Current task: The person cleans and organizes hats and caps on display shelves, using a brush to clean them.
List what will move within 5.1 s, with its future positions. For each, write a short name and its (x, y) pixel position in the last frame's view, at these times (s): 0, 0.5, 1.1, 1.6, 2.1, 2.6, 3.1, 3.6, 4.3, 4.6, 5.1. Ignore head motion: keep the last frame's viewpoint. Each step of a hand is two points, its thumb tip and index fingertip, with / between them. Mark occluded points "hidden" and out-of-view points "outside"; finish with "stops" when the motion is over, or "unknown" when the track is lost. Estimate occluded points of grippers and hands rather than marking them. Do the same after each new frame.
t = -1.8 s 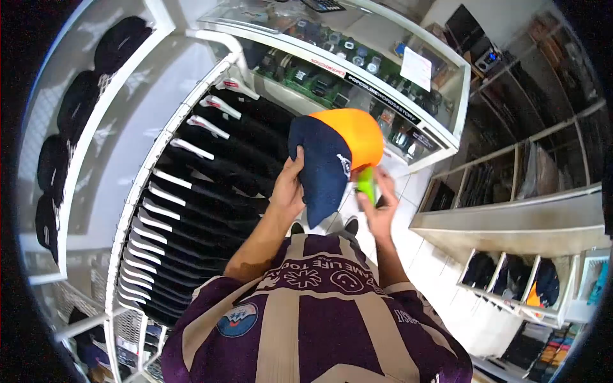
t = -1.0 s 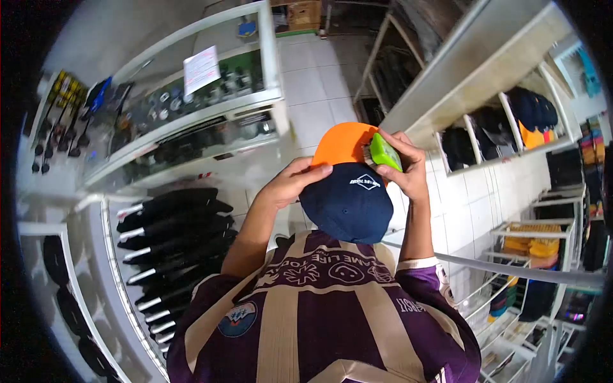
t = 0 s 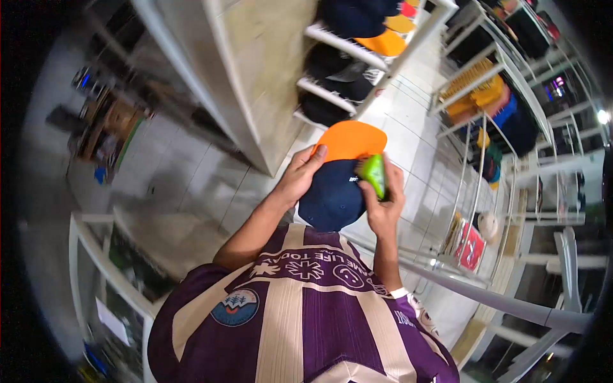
navy cap with orange brim: (338, 175) (401, 124) (443, 128) (486, 133) (497, 134) (510, 136) (527, 154) (524, 177) (501, 117) (492, 104) (465, 57)
green cleaning brush: (373, 175) (431, 129) (460, 112) (503, 143) (512, 137) (525, 147) (522, 185) (525, 187) (503, 127) (501, 101) (481, 66)
left hand: (324, 147)/(337, 146) (403, 97)/(410, 111) (449, 92)/(446, 117) (487, 107)/(486, 131) (502, 122)/(500, 134) (510, 126)/(509, 132) (526, 144)/(528, 150) (518, 164)/(523, 173) (506, 127)/(503, 130) (497, 112)/(494, 115) (474, 70)/(471, 72)
right hand: (359, 183)/(381, 155) (419, 132)/(445, 118) (452, 113)/(467, 105) (498, 138)/(507, 141) (506, 134)/(516, 135) (522, 142)/(527, 147) (522, 181)/(525, 190) (525, 179)/(525, 190) (505, 122)/(502, 136) (502, 102)/(503, 101) (484, 69)/(479, 64)

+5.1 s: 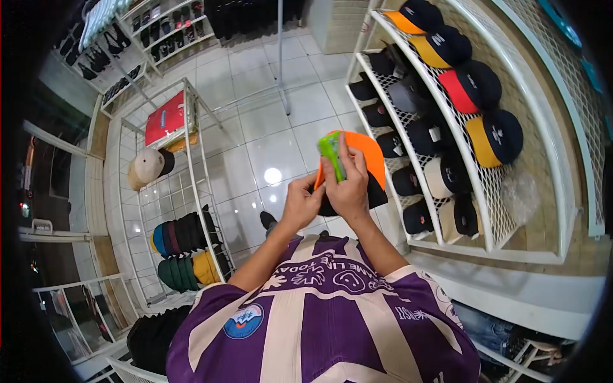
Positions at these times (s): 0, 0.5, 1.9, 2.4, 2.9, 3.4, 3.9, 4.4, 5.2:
navy cap with orange brim: (364, 172) (382, 182) (370, 182) (371, 181) (369, 180) (388, 163) (386, 172) (373, 189) (374, 195)
green cleaning brush: (332, 155) (409, 158) (394, 160) (406, 159) (406, 156) (436, 172) (428, 161) (428, 159) (390, 159)
left hand: (327, 183)/(328, 171) (372, 188)/(372, 178) (372, 175)/(369, 179) (368, 170)/(365, 176) (363, 176)/(362, 180) (347, 160)/(356, 163) (366, 168)/(351, 132) (357, 167)/(344, 173) (370, 181)/(362, 179)
right hand: (322, 163)/(342, 136) (402, 158)/(423, 144) (386, 166)/(403, 143) (394, 165)/(414, 143) (398, 161)/(414, 142) (417, 168)/(434, 156) (410, 175)/(417, 151) (417, 165)/(437, 145) (382, 171)/(402, 152)

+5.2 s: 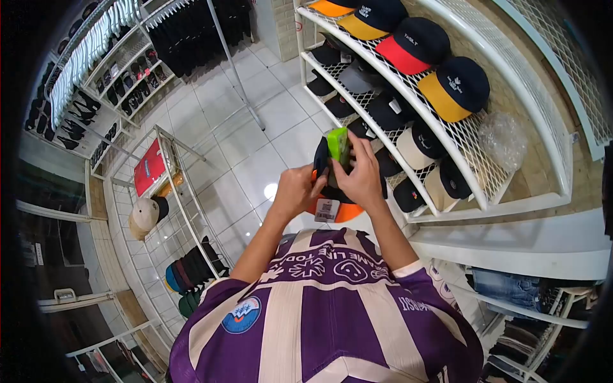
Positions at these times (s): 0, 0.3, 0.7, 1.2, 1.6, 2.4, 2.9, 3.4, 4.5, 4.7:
navy cap with orange brim: (332, 187) (329, 184) (330, 174) (327, 164) (326, 164) (338, 173) (367, 157) (424, 128) (413, 167) (407, 166)
green cleaning brush: (337, 146) (343, 146) (357, 139) (362, 145) (366, 145) (366, 155) (429, 147) (535, 66) hidden hidden
left hand: (323, 174)/(316, 175) (324, 182)/(319, 177) (318, 182)/(313, 177) (307, 164)/(303, 161) (302, 161)/(298, 161) (317, 157)/(310, 164) (341, 140)/(329, 155) (409, 102)/(404, 107) (404, 135)/(405, 137) (402, 132)/(402, 137)
right hand: (332, 161)/(347, 136) (333, 159)/(353, 134) (348, 145)/(368, 128) (357, 154)/(366, 133) (360, 156)/(371, 134) (367, 168)/(369, 143) (421, 153)/(440, 136) (525, 70)/(542, 60) (471, 173)/(481, 172) (447, 157)/(468, 160)

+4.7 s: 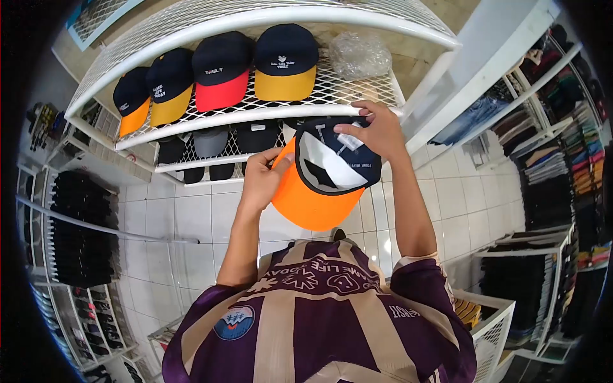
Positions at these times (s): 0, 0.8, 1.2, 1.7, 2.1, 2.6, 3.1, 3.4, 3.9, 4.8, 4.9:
navy cap with orange brim: (326, 172) (332, 151) (335, 143) (371, 84) (363, 70) (360, 70) (359, 67) (359, 67) (359, 67) hidden hidden
crumpled clear plastic wad: (359, 56) (380, 84) (349, 120) hidden hidden hidden hidden hidden hidden hidden hidden
left hand: (293, 156)/(296, 157) (298, 140)/(297, 134) (323, 145)/(321, 131) (371, 152)/(386, 132) (341, 105)/(354, 79) (353, 110)/(356, 91) (352, 110)/(345, 85) (342, 158)/(327, 130) (248, 332)/(249, 330) outside outside
right hand: (340, 128)/(356, 108) (392, 118)/(406, 82) (346, 146)/(359, 115) (385, 100)/(381, 94) (392, 71)/(385, 72) (372, 85)/(385, 72) (370, 91)/(385, 79) (357, 137)/(377, 117) (238, 317)/(228, 316) (224, 375)/(222, 373) (225, 373)/(224, 371)

